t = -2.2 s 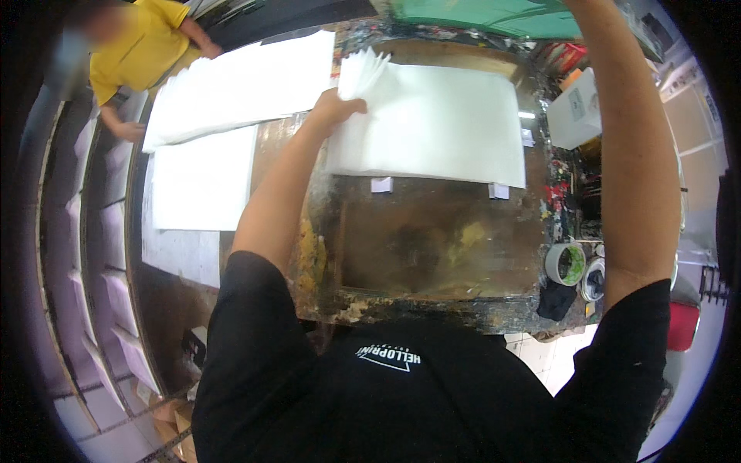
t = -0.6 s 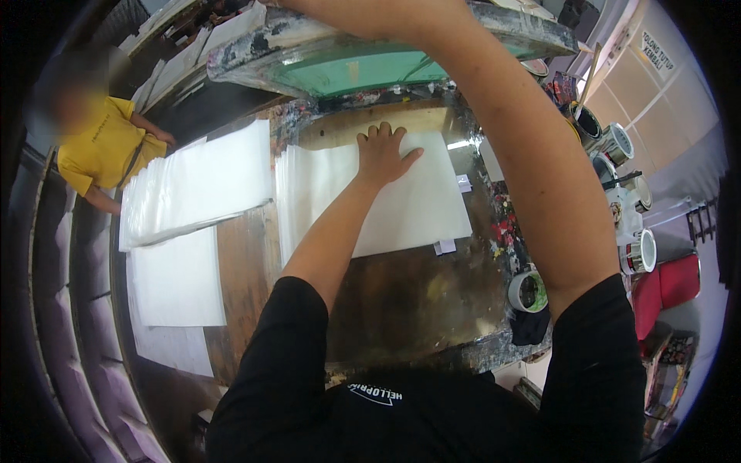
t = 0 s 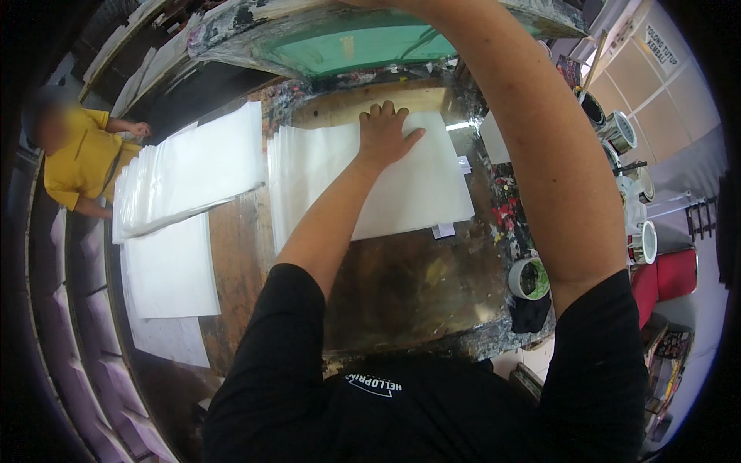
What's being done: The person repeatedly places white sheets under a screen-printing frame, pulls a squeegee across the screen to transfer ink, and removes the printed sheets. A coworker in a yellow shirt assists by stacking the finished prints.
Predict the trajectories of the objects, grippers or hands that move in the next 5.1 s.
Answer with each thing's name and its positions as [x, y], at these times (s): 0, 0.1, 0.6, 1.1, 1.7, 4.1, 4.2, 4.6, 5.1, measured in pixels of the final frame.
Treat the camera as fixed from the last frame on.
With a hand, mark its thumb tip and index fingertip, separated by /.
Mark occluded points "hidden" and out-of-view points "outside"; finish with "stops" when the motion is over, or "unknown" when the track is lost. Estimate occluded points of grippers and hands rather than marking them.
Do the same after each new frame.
screen-printing frame with green mesh: [370, 41] [371, 41] [369, 50] [368, 53] [386, 60] [374, 58] [374, 56] [373, 52] [379, 55]
left hand: [421, 134]/[402, 114] [419, 134]/[401, 114] [432, 232]/[437, 198] [426, 226]/[431, 203] [430, 233]/[431, 204] [431, 220]/[423, 190] [432, 219]/[423, 190] [433, 217]/[424, 187] [431, 211]/[419, 181]
right hand: outside outside outside outside outside outside/[354, 0] outside outside outside/[371, 3]

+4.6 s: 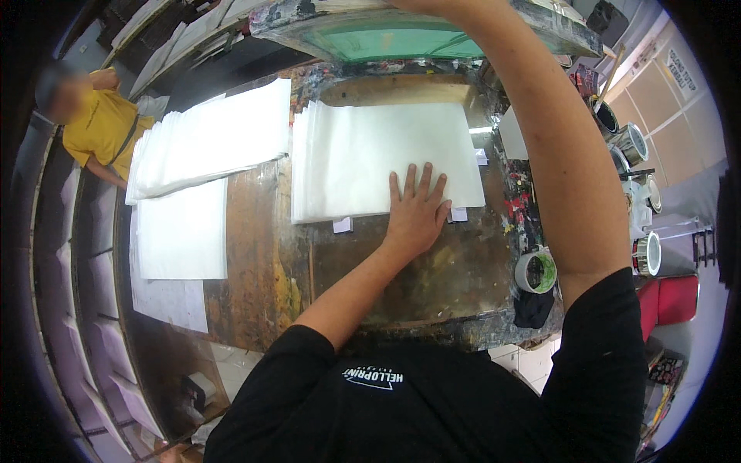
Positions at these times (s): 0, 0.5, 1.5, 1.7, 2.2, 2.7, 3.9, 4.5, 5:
screen-printing frame with green mesh: [411, 36] [416, 39] [419, 150] [413, 149] [416, 146] [415, 116] [418, 39] [417, 42] [420, 33]
wooden squeegee: hidden hidden [416, 195] [406, 120] [402, 102] [411, 141] hidden hidden hidden
stack of white plastic sheets: [387, 160] [388, 160] [312, 164] stops
translucent white plastic sheet: hidden hidden hidden hidden hidden hidden [400, 150] [273, 171] [273, 171]
left hand: [448, 204]/[442, 175] [447, 198]/[438, 168] [380, 254]/[339, 208] [380, 258]/[336, 209] [376, 250]/[332, 210] [346, 175]/[309, 146] [327, 133]/[320, 146] [435, 204]/[434, 175] [445, 209]/[446, 182]
right hand: outside outside [419, 208]/[411, 190] [405, 131]/[401, 120] [397, 115]/[398, 105] [372, 141]/[424, 123] outside outside outside

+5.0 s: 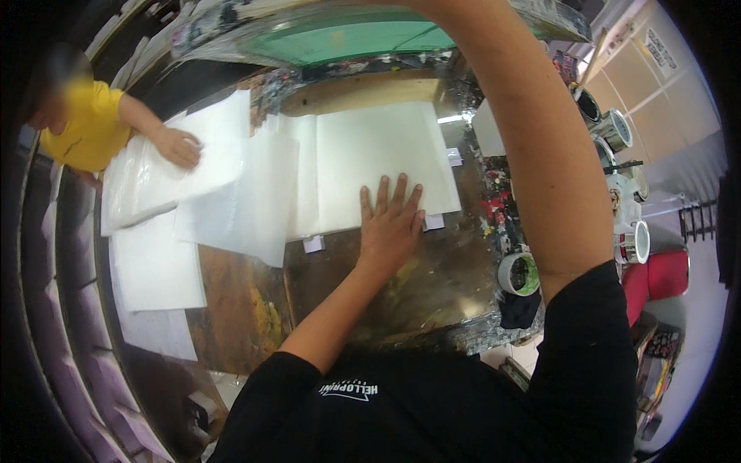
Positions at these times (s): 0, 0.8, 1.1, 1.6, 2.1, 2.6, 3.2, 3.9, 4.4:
screen-printing frame with green mesh: [370, 32] [382, 153] [379, 153] [377, 154] [369, 146] [340, 58] [355, 65] [359, 46] [357, 52]
wooden squeegee: hidden [392, 218] [378, 175] [359, 84] [377, 198] [320, 10] [323, 7] hidden hidden
translucent white plastic sheet: hidden hidden hidden hidden hidden [326, 186] [270, 168] [200, 219] [200, 219]
left hand: [419, 213]/[417, 185] [355, 257]/[301, 218] [357, 269]/[306, 226] [355, 267]/[301, 225] [333, 228]/[285, 196] [299, 223]/[283, 221] [186, 193]/[189, 200] unknown
right hand: outside [403, 226]/[394, 213] [385, 186]/[376, 172] [357, 93]/[354, 82] [354, 206]/[388, 182] [257, 10]/[370, 24] [261, 11]/[355, 17] outside outside

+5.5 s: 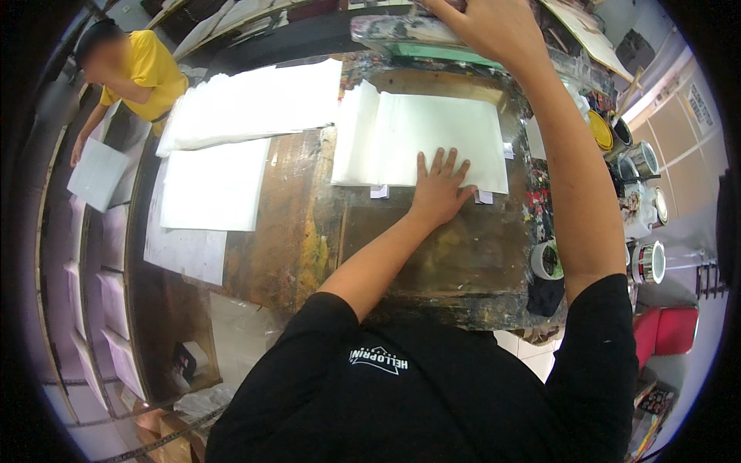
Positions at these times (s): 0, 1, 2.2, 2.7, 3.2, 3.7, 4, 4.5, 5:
screen-printing frame with green mesh: [463, 46] [455, 129] [461, 123] [467, 48] [467, 40] [466, 37] stops
wooden squeegee: hidden [447, 195] [449, 170] [449, 13] hidden hidden hidden hidden hidden
translucent white plastic sheet: hidden hidden hidden [438, 143] [439, 144] [337, 128] [248, 163] stops
left hand: [474, 189]/[465, 160] [413, 219]/[373, 172] [414, 195]/[373, 155] [392, 170]/[383, 164] [374, 157]/[368, 145] [252, 133]/[240, 122] [462, 185]/[460, 157] [472, 178]/[470, 156] [479, 185]/[478, 160]
right hand: outside/[463, 15] [445, 207]/[444, 188] [433, 179]/[453, 158] [413, 7]/[466, 23] outside/[466, 14] outside/[454, 4] outside outside outside

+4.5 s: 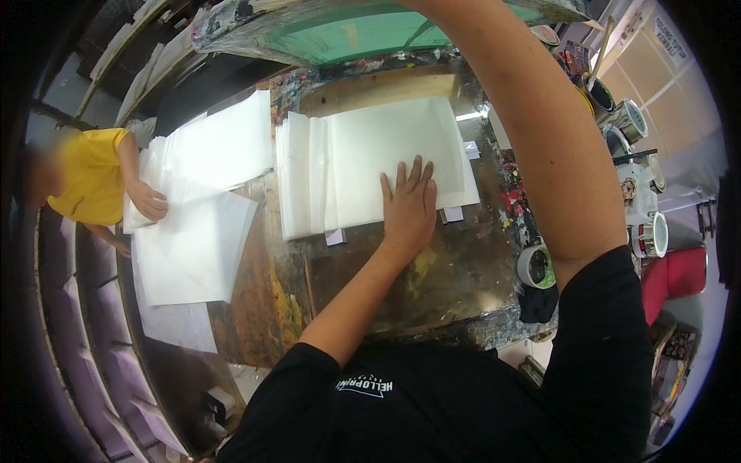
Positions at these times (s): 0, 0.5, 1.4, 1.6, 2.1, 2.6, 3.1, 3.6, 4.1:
screen-printing frame with green mesh: [376, 29] [377, 34] [371, 105] [400, 140] [399, 146] [395, 147] [387, 133] [360, 48] [373, 46]
wooden squeegee: hidden hidden [376, 99] [405, 185] [392, 144] [384, 99] [391, 158] outside hidden
translucent white plastic sheet: hidden hidden hidden hidden hidden hidden hidden [370, 168] [332, 185]
left hand: [436, 190]/[430, 162] [446, 195]/[440, 165] [350, 178]/[290, 133] [384, 240]/[324, 194] [382, 259]/[328, 216] [381, 257]/[326, 212] [357, 188]/[297, 161] [339, 203]/[325, 187] [284, 157]/[282, 147]
right hand: outside outside [353, 116]/[374, 69] [409, 196]/[399, 173] [394, 157]/[388, 143] [383, 112]/[379, 98] [355, 164]/[403, 138] [273, 1]/[379, 12] outside/[380, 5]

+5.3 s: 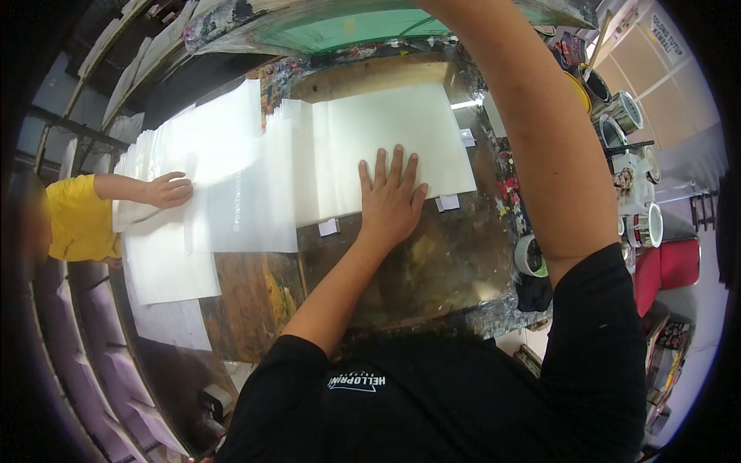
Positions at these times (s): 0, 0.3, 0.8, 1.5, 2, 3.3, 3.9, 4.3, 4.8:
screen-printing frame with green mesh: [376, 23] [383, 24] [363, 44] [396, 130] [393, 124] [367, 28] [389, 37] [378, 32] [376, 22]
wooden squeegee: hidden hidden outside [399, 180] [370, 69] hidden hidden hidden hidden
translucent white plastic sheet: hidden hidden hidden hidden hidden [361, 158] [273, 175] [202, 232] [202, 232]
left hand: [423, 186]/[411, 154] [432, 181]/[421, 149] [425, 164]/[394, 125] [371, 246]/[323, 204] [372, 246]/[321, 204] [302, 180]/[297, 197] [186, 182]/[190, 198] [406, 179]/[390, 145] [424, 177]/[414, 150]
right hand: outside outside [290, 9]/[377, 0] [399, 195]/[392, 177] [371, 71]/[367, 61] outside outside/[368, 2] outside outside

